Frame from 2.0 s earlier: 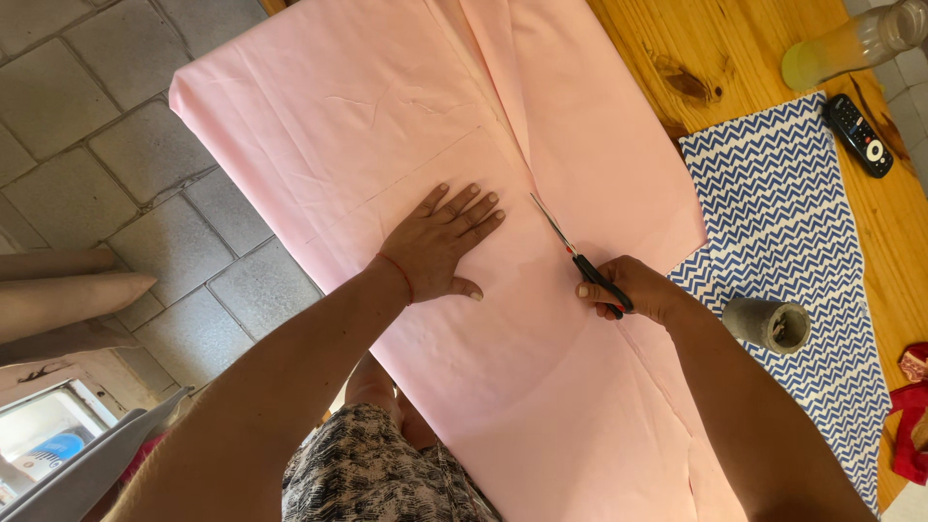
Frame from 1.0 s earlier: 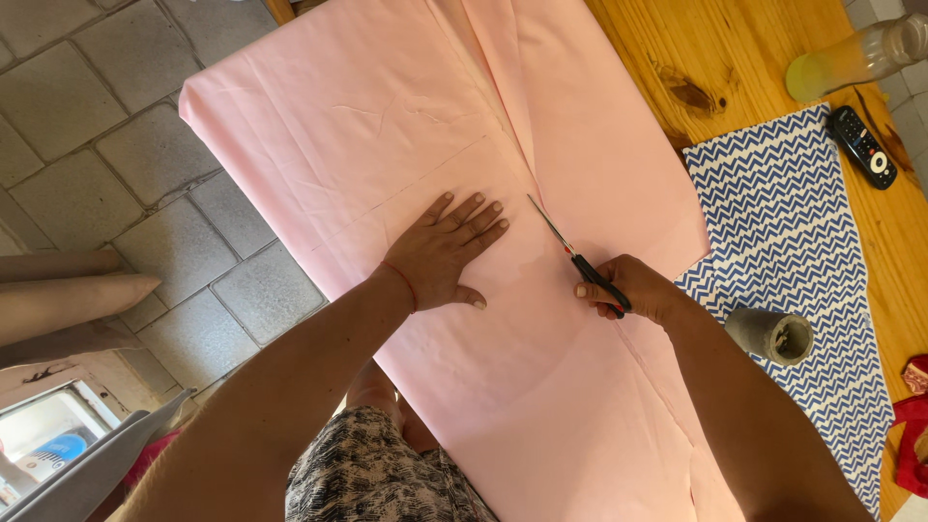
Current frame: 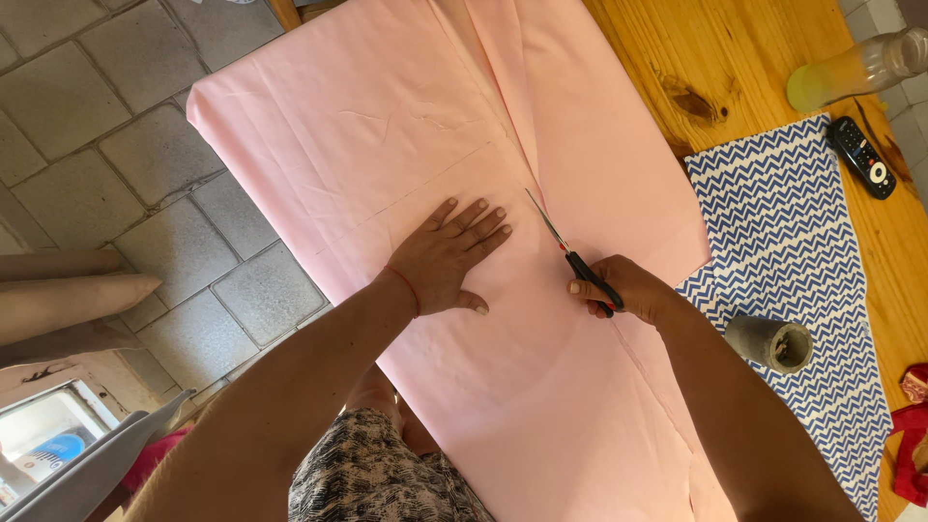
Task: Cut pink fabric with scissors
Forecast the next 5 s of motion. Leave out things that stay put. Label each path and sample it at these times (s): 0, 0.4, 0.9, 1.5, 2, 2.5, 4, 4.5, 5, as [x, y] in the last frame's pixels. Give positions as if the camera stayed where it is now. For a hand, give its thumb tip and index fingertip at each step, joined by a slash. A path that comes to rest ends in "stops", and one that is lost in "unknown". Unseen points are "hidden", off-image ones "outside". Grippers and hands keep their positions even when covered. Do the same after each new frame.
black-handled scissors: [570, 255] [569, 254] [567, 250] [564, 244] [560, 237] [552, 228] [546, 219] [542, 211] [542, 210]
right hand: [561, 290]/[580, 303] [563, 289]/[587, 303] [558, 283]/[580, 295] [558, 279]/[581, 290] [553, 273]/[576, 283] [544, 264]/[567, 276] [536, 251]/[558, 265] [532, 243]/[556, 258] [532, 243]/[558, 256]

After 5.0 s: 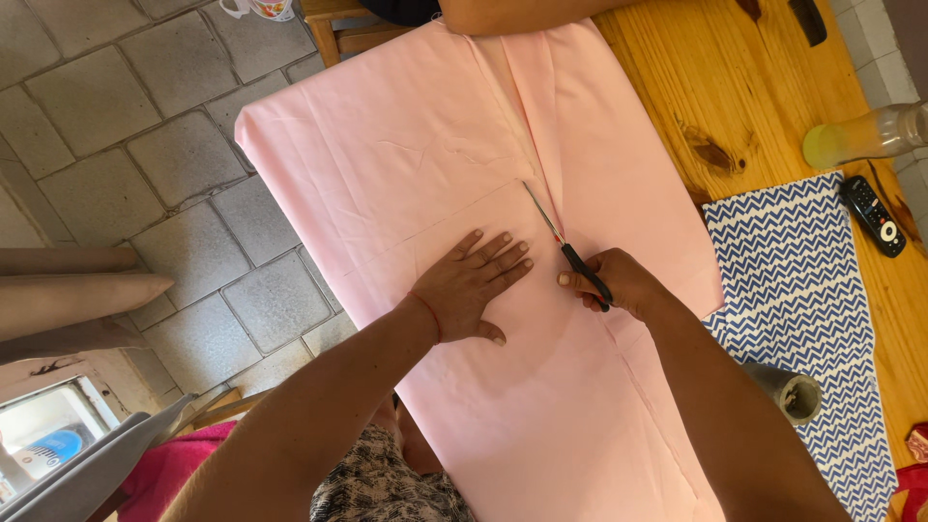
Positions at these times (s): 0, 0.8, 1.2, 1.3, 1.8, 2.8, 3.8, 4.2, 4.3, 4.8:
black-handled scissors: [566, 248] [559, 236] [558, 234] [558, 234] [556, 230] [612, 419] [248, 366] [268, 343] [269, 338] [280, 317]
pink fabric: [516, 270] [516, 270] [516, 270] [516, 270] [516, 270] [516, 270] [516, 270] [487, 329] stops
left hand: [504, 346]/[531, 263] [504, 346]/[532, 263] [504, 345]/[532, 263] [504, 345]/[531, 263] [503, 345]/[532, 263] [512, 333]/[530, 257] [328, 267]/[329, 266] [341, 282]/[329, 279] stops
right hand: [554, 279]/[577, 294] [547, 267]/[570, 284] [545, 265]/[571, 280] [545, 265]/[572, 280] [542, 261]/[568, 277] [589, 466]/[600, 470] [206, 361]/[198, 375] [223, 335]/[218, 350] [225, 329]/[221, 345] [238, 308]/[229, 326]

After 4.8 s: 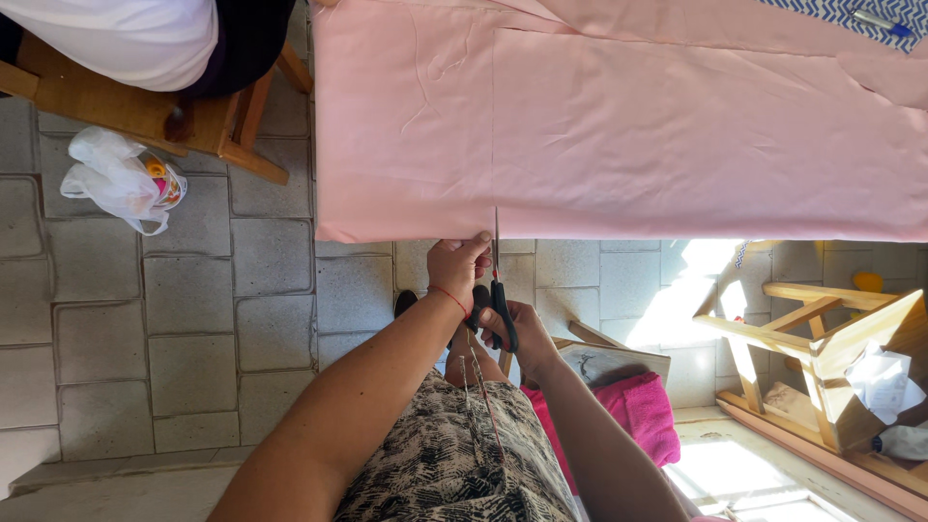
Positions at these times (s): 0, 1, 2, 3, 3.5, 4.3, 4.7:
black-handled scissors: [497, 284] [496, 280] [496, 262] [495, 248] [495, 236] [495, 219] [494, 217]
pink fabric: [609, 123] [608, 117] [608, 107] [607, 103] [607, 100] [608, 92] [609, 88]
right hand: [476, 307]/[481, 323] [473, 302]/[478, 323] [474, 283]/[476, 305] [472, 264]/[477, 292] [472, 253]/[479, 282] [472, 234]/[477, 267] [472, 232]/[478, 266]

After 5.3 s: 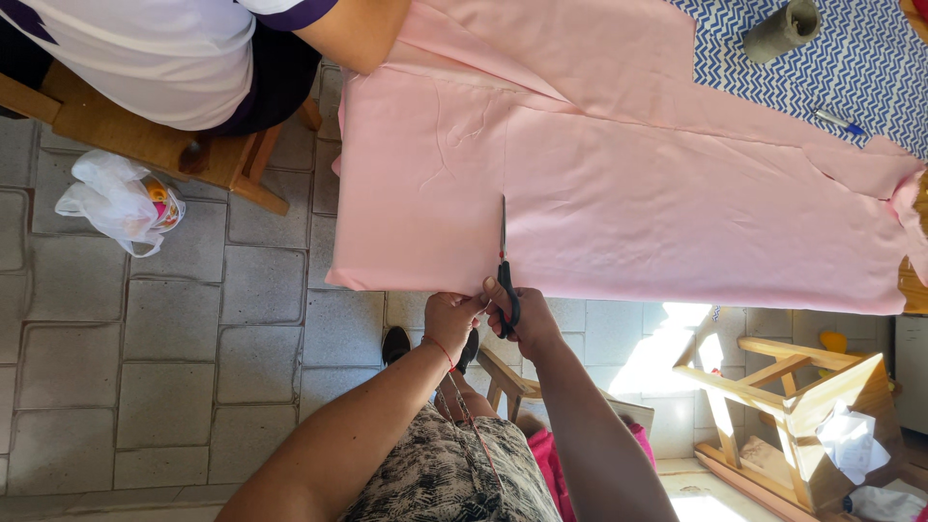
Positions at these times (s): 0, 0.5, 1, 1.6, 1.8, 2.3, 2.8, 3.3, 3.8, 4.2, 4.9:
black-handled scissors: [503, 265] [505, 256] [506, 248] [505, 247] [505, 241] [506, 235] [505, 233] [508, 222] [509, 215] [507, 211] [507, 201]
left hand: [491, 294]/[492, 297] [493, 294]/[490, 298] [491, 296]/[487, 300] [487, 321]/[471, 331] [460, 256]/[453, 220] [468, 266]/[452, 190] [468, 265]/[450, 188] [473, 230]/[456, 150] [472, 230]/[453, 152] [469, 230]/[452, 152] [490, 189]/[496, 131]
right hand: [482, 275]/[487, 310] [484, 264]/[489, 299] [486, 256]/[490, 291] [482, 258]/[489, 292] [485, 250]/[489, 285] [485, 244]/[491, 279] [483, 242]/[490, 277] [487, 230]/[493, 266] [488, 223]/[494, 260] [485, 220]/[492, 256] [484, 208]/[489, 244]

